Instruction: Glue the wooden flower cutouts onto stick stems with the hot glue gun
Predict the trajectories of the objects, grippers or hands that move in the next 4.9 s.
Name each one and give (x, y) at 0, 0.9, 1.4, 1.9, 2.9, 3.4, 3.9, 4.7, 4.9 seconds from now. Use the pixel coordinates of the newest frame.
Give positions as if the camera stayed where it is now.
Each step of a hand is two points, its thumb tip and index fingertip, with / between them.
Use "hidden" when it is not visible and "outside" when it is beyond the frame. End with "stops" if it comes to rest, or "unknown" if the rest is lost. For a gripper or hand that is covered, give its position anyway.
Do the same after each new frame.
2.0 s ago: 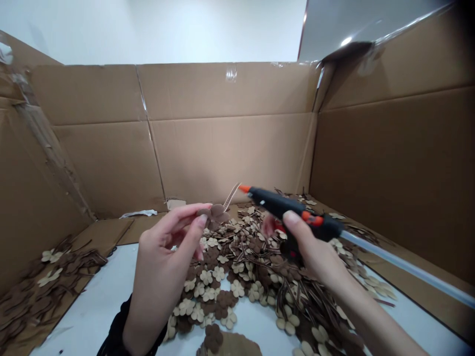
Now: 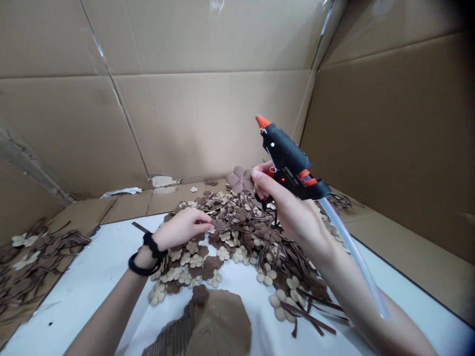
black and orange hot glue gun: (290, 163) (264, 181) (255, 182) (249, 185) (261, 182) (269, 170) (369, 135) (318, 152) (264, 179)
brown flower with stem: (240, 180) (225, 193) (222, 194) (219, 199) (131, 180) hidden hidden hidden hidden
small brown flower cutout: (213, 226) (222, 196) (220, 195) (218, 199) (131, 180) hidden hidden hidden hidden
brown flower with stem: hidden hidden hidden hidden hidden hidden hidden (241, 222) (231, 210)
left hand: (214, 225)/(209, 238) (226, 205)/(215, 209) (225, 204)/(210, 208) (222, 201)/(218, 209) (125, 178)/(128, 175) unknown
right hand: (258, 174)/(251, 173) (240, 188)/(235, 188) (232, 191)/(228, 192) (228, 196)/(224, 197) (232, 188)/(228, 190) (242, 175)/(243, 182) (311, 141)/(313, 151) (273, 162)/(273, 170) (235, 196)/(244, 197)

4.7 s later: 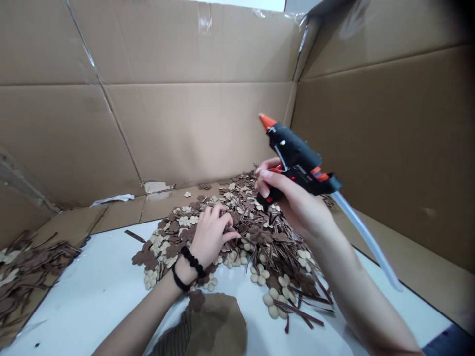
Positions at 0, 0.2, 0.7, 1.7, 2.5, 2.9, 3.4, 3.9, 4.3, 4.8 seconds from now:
black and orange hot glue gun: (297, 160) (252, 184) (257, 188) (250, 199) (247, 200) (272, 174) (255, 186) (296, 162) (288, 165) (278, 169)
brown flower with stem: (235, 224) (224, 214) (214, 201) (187, 187) (187, 187) (190, 197) (215, 214) (239, 183) (233, 186) (227, 187)
left hand: (241, 236)/(230, 228) (231, 223)/(218, 216) (217, 208)/(216, 200) (186, 186)/(194, 190) (181, 187)/(191, 191) (182, 194)/(185, 212) (205, 205)/(209, 217) (194, 218)/(195, 221) (198, 237)/(196, 238) (204, 223)/(203, 224)
right hand: (259, 169)/(261, 176) (227, 201)/(235, 201) (222, 201)/(232, 200) (254, 202)/(241, 232) (249, 204)/(250, 231) (254, 178)/(243, 192) (222, 202)/(231, 199) (254, 176)/(265, 176) (250, 179)/(261, 178) (240, 183)/(249, 182)

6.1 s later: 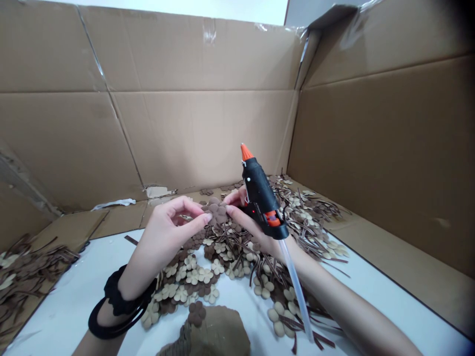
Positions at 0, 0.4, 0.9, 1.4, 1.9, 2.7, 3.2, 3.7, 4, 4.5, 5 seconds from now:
black and orange hot glue gun: (260, 196) (260, 196) (253, 196) (254, 199) (255, 198) (272, 190) (362, 151) (432, 134) (401, 134) (286, 176) (263, 214)
brown flower with stem: (217, 210) (216, 211) (214, 212) (213, 213) (213, 213) (133, 186) hidden hidden hidden hidden hidden
small brown flower cutout: (215, 212) (215, 212) (214, 212) (213, 213) (213, 213) (133, 186) hidden hidden hidden hidden hidden
brown flower with stem: hidden hidden hidden hidden hidden hidden hidden hidden (256, 242) (220, 207) (194, 196)
left hand: (213, 214)/(201, 220) (213, 210)/(202, 206) (220, 214)/(212, 224) (220, 216)/(202, 225) (221, 212)/(202, 223) (133, 191)/(131, 191) unknown
right hand: (226, 207)/(229, 205) (223, 209)/(228, 207) (221, 210)/(228, 212) (220, 213)/(227, 212) (222, 211)/(227, 213) (232, 198)/(235, 201) (307, 154)/(318, 160) (373, 133)/(354, 154) (396, 132)/(328, 165) (298, 168)/(263, 199) (268, 212)/(241, 219)

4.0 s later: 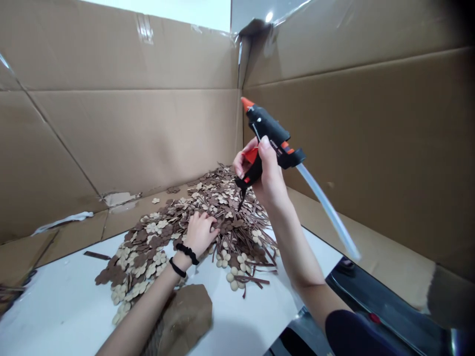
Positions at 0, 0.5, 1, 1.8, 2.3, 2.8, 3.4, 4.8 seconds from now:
black and orange hot glue gun: (268, 135) (211, 170) (200, 202) (199, 201) (214, 181) (201, 184) (203, 180) (199, 187)
brown flower with stem: (217, 226) (172, 203) (139, 198) (135, 200) (157, 204) (175, 210) (174, 200) (173, 207)
left hand: (219, 228)/(217, 225) (168, 200)/(175, 200) (130, 191)/(139, 207) (121, 192)/(135, 209) (143, 197)/(150, 208) (161, 195)/(171, 206) (160, 221)/(162, 223) (170, 208)/(160, 216)
right hand: (260, 136)/(241, 158) (214, 164)/(201, 190) (197, 200)/(189, 209) (197, 199)/(200, 222) (185, 190)/(189, 192) (180, 196)/(184, 201) (183, 188)/(187, 193) (181, 197)/(184, 199)

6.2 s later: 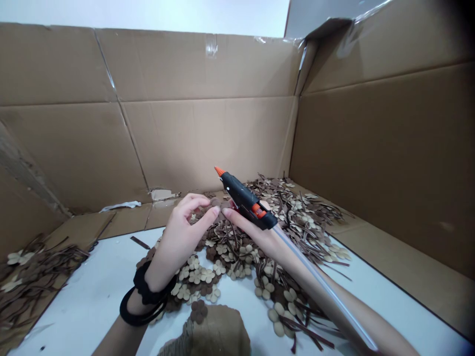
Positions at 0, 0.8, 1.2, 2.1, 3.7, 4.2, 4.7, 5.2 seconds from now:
black and orange hot glue gun: (244, 200) (244, 199) (246, 200) (252, 197) (304, 167) (311, 163) (288, 173) (268, 196)
brown flower with stem: hidden hidden hidden hidden hidden (248, 245) (249, 246) (203, 198)
left hand: (219, 206)/(216, 211) (221, 207)/(218, 212) (222, 207)/(218, 213) (222, 208)/(222, 218) (68, 180)/(94, 182) (247, 257)/(245, 250) (244, 249)/(247, 249) (198, 197)/(194, 185)
right hand: (224, 208)/(229, 213) (225, 205)/(228, 212) (227, 206)/(226, 214) (231, 202)/(230, 210) (274, 172)/(272, 176) (281, 171)/(277, 174) (265, 177)/(261, 178) (289, 194)/(252, 215)

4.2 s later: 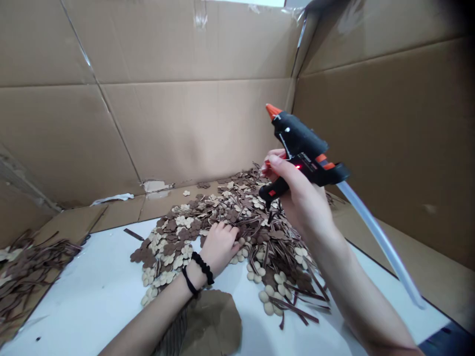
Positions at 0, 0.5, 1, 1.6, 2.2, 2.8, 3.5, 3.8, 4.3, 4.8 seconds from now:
black and orange hot glue gun: (303, 146) (279, 158) (257, 183) (249, 194) (247, 195) (310, 148) (244, 181) (249, 174) (249, 172) (242, 180)
brown flower with stem: (241, 233) (241, 235) (190, 188) (191, 189) (189, 186) (193, 190) (215, 206) (219, 196) (218, 190) (212, 201)
small brown flower cutout: hidden hidden hidden hidden hidden hidden hidden hidden (192, 216) (204, 207)
left hand: (240, 245)/(238, 238) (236, 237)/(240, 237) (184, 187)/(181, 175) (184, 188)/(188, 183) (181, 184)/(184, 180) (182, 189)/(185, 185) (197, 192)/(206, 197) (193, 224)/(189, 224) (192, 216)/(192, 220) (200, 202)/(199, 199)
right hand: (271, 156)/(268, 161) (255, 164)/(251, 165) (279, 181)/(241, 204) (259, 193)/(240, 217) (255, 192)/(247, 219) (273, 162)/(260, 171) (221, 198)/(223, 199) (226, 185)/(228, 192) (228, 185)/(229, 185) (218, 193)/(220, 194)

